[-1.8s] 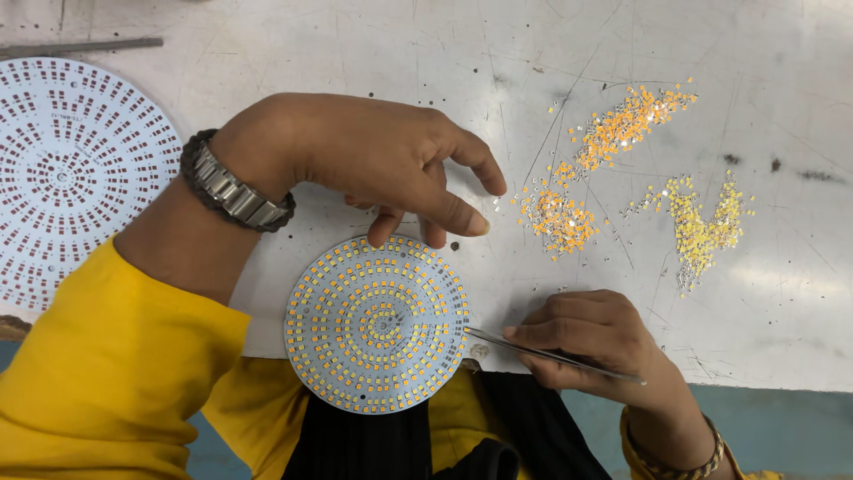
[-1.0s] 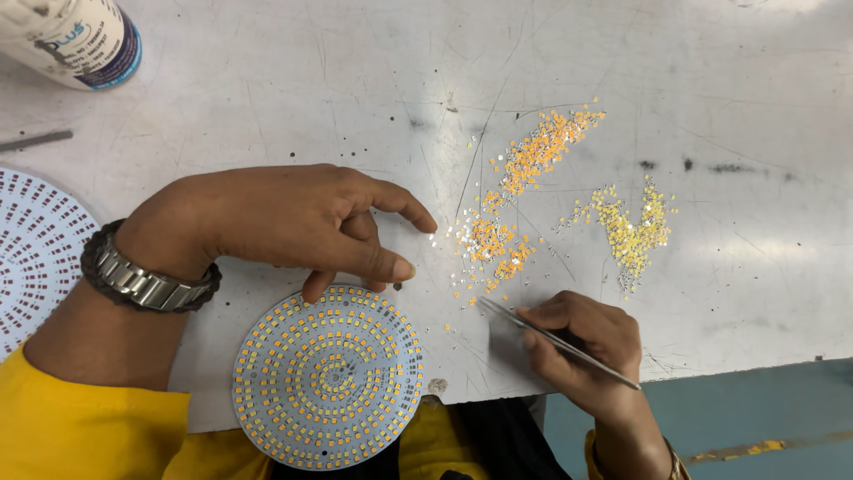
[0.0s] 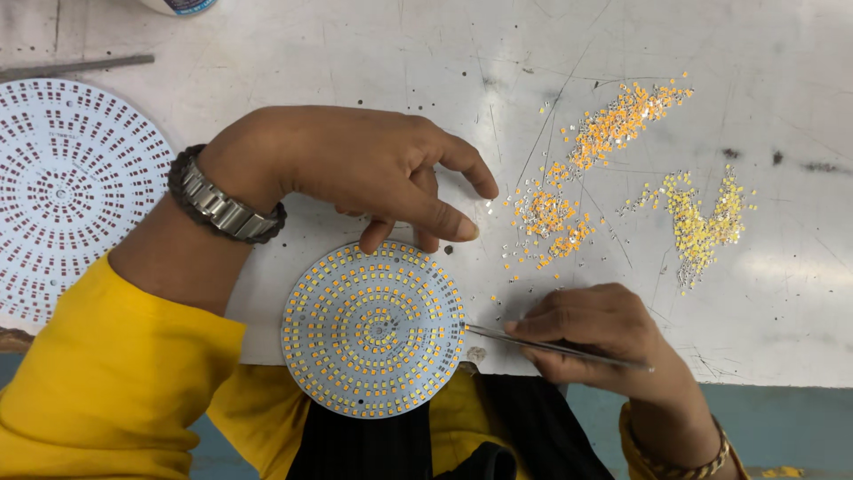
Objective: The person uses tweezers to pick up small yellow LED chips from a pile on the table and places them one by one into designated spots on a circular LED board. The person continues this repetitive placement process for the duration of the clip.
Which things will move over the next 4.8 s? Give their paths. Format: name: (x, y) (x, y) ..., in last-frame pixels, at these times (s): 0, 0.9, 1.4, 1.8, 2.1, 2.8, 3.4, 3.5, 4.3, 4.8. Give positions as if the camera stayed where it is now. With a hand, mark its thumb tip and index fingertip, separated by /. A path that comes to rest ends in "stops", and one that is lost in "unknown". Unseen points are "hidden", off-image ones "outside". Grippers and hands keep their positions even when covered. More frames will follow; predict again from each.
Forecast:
round LED board with yellow chips: (373, 329) (373, 329) (373, 329) (379, 275) (356, 266) (228, 253) (279, 276) (288, 271) (380, 312) (411, 298)
metal tweezers: (558, 348) (601, 359) (594, 339) (601, 305) (631, 351) (567, 314) (512, 319) (526, 334) (640, 272) (588, 366)
left hand: (465, 239)/(481, 198) (463, 242)/(477, 197) (210, 430)/(230, 428) (342, 356)/(365, 325) (315, 329)/(341, 314) (195, 322)/(223, 288) (245, 334)/(271, 314) (253, 327)/(280, 304) (359, 326)/(365, 365) (144, 246)/(156, 214)
right hand: (522, 350)/(517, 329) (562, 350)/(568, 333) (565, 331)/(563, 317) (575, 295)/(570, 278) (616, 347)/(588, 317) (529, 332)/(514, 268) (477, 343)/(471, 298) (497, 350)/(492, 299) (630, 271)/(634, 205) (556, 352)/(564, 339)

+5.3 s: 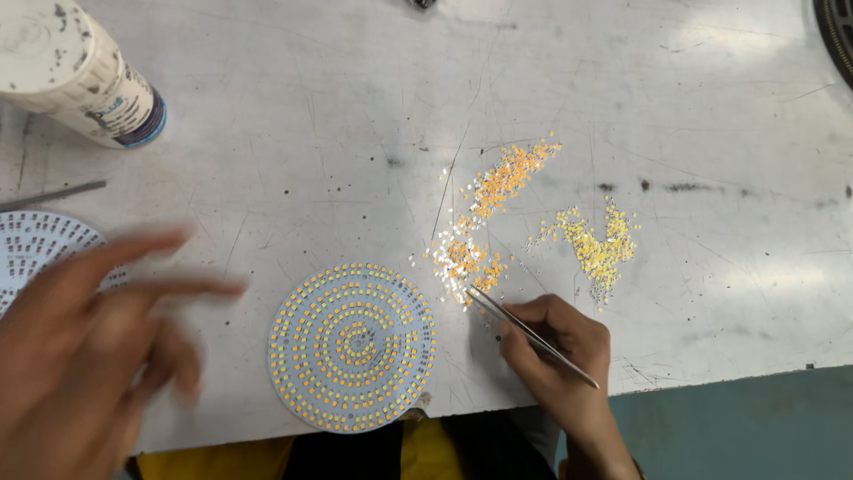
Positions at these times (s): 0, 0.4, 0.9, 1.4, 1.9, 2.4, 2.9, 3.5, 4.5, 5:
metal tweezers: (534, 337) (525, 336) (535, 346) (533, 421) (529, 408) (517, 406) (586, 298) (555, 363) (549, 384) (542, 382)
left hand: (154, 308)/(183, 231) (370, 181)/(370, 179) (369, 219)/(365, 219) (394, 219)/(392, 220) (387, 221)/(393, 220) (390, 223)/(393, 223) (398, 267)/(405, 245) (409, 293)/(420, 256) (406, 303)/(415, 256) (405, 306)/(411, 258)
right hand: (507, 330)/(513, 322) (499, 326)/(507, 314) (508, 329)/(518, 319) (499, 393)/(509, 390) (496, 404)/(504, 390) (485, 396)/(496, 386) (568, 287)/(571, 278) (524, 349)/(530, 340) (514, 370)/(527, 362) (507, 370)/(521, 360)

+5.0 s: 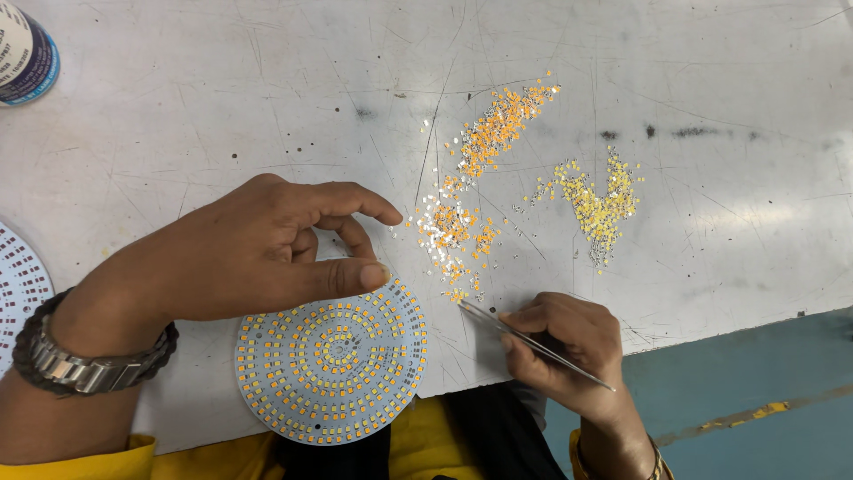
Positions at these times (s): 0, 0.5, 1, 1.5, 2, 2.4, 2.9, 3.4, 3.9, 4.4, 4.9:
metal tweezers: (537, 345) (546, 344) (541, 358) (512, 426) (502, 422) (543, 346) (535, 346) (539, 346) (537, 346) (513, 379) (504, 408)
right hand: (501, 336)/(516, 324) (510, 330)/(522, 323) (497, 351)/(514, 341) (472, 407)/(489, 396) (469, 402)/(480, 391) (511, 330)/(522, 324) (503, 334)/(514, 318) (508, 331)/(518, 320) (504, 332)/(516, 319) (481, 381)/(490, 365) (468, 397)/(484, 386)

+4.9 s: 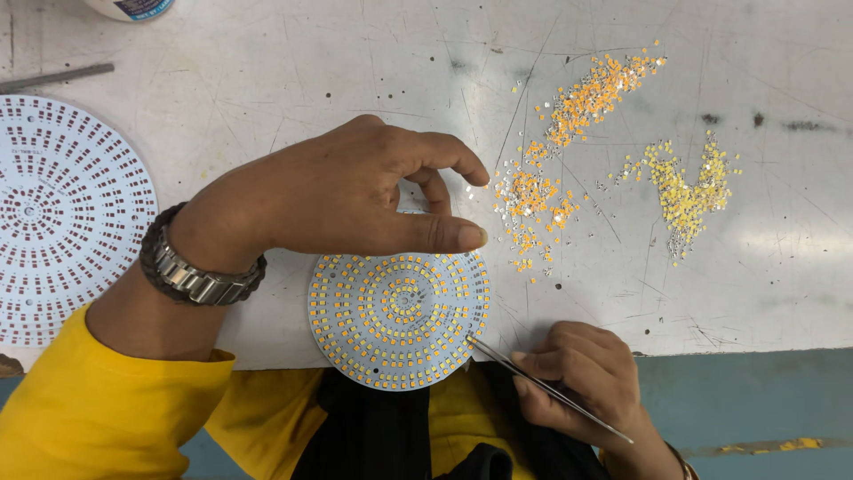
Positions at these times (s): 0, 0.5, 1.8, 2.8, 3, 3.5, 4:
metal tweezers: (549, 389) (607, 320) (568, 366) (595, 323) (583, 338) (582, 320) (580, 319)
left hand: (473, 250)/(471, 184) (459, 254)/(473, 188) (462, 256)/(465, 193) (459, 259)/(470, 187) (457, 260)/(465, 189) (448, 260)/(467, 191) (454, 263)/(466, 193)
right hand: (513, 374)/(531, 365) (573, 303)/(583, 297) (532, 363)/(548, 349) (563, 309)/(575, 300) (550, 331)/(566, 317) (549, 314)/(562, 296) (547, 316)/(560, 297)

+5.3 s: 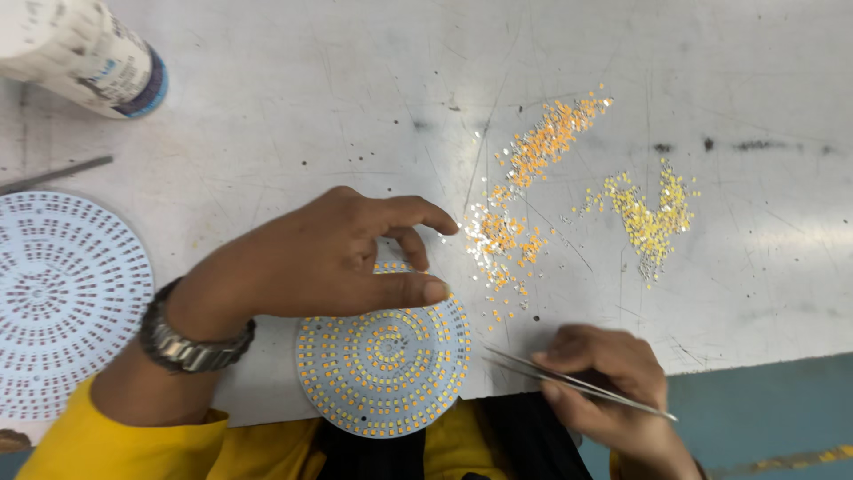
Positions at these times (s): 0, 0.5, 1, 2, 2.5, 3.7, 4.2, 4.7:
round LED board with yellow chips: (382, 351) (387, 355) (362, 302) (375, 322) stops
metal tweezers: (580, 384) (603, 390) (581, 357) (547, 334) (539, 324) (502, 435) (567, 383) (559, 380)
left hand: (434, 300)/(441, 238) (377, 249)/(371, 210) (358, 164)/(364, 136) (385, 204)/(396, 172) (385, 205)/(399, 173) (400, 199)/(412, 167) (379, 217)/(397, 182) (375, 218)/(397, 182)
right hand: (544, 384)/(553, 367) (609, 387)/(588, 392) (558, 344)/(544, 335) (514, 324)/(527, 309) (509, 316)/(522, 300) (475, 411)/(493, 410) (539, 356)/(555, 354) (526, 360)/(543, 354)

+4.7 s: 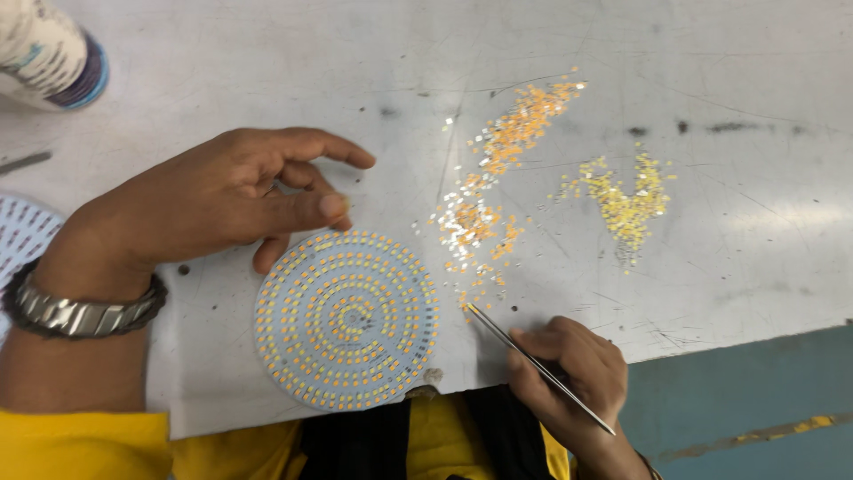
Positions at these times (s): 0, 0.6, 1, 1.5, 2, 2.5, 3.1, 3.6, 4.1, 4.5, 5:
metal tweezers: (541, 368) (486, 425) (533, 417) (552, 407) (556, 410) (541, 403) (541, 402) (541, 397) (545, 399) (506, 427) (488, 428)
small yellow LED chip: hidden hidden hidden (480, 343) (473, 337) (473, 337) (473, 337) (473, 337) (472, 339) (431, 366) (419, 364)
left hand: (344, 209)/(369, 172) (359, 197)/(376, 161) (356, 202)/(376, 166) (353, 208)/(375, 166) (349, 212)/(365, 171) (344, 213)/(366, 173) (352, 214)/(368, 169) (353, 216)/(368, 171) (360, 212)/(374, 168) (362, 204)/(379, 164) (364, 203)/(380, 163)
right hand: (508, 349)/(524, 342) (461, 402)/(480, 400) (500, 398)/(517, 388) (520, 378)/(536, 376) (526, 388)/(543, 385) (513, 378)/(531, 369) (510, 379)/(528, 365) (511, 379)/(533, 368) (513, 379)/(529, 363) (476, 405)/(490, 395) (457, 401)/(477, 397)

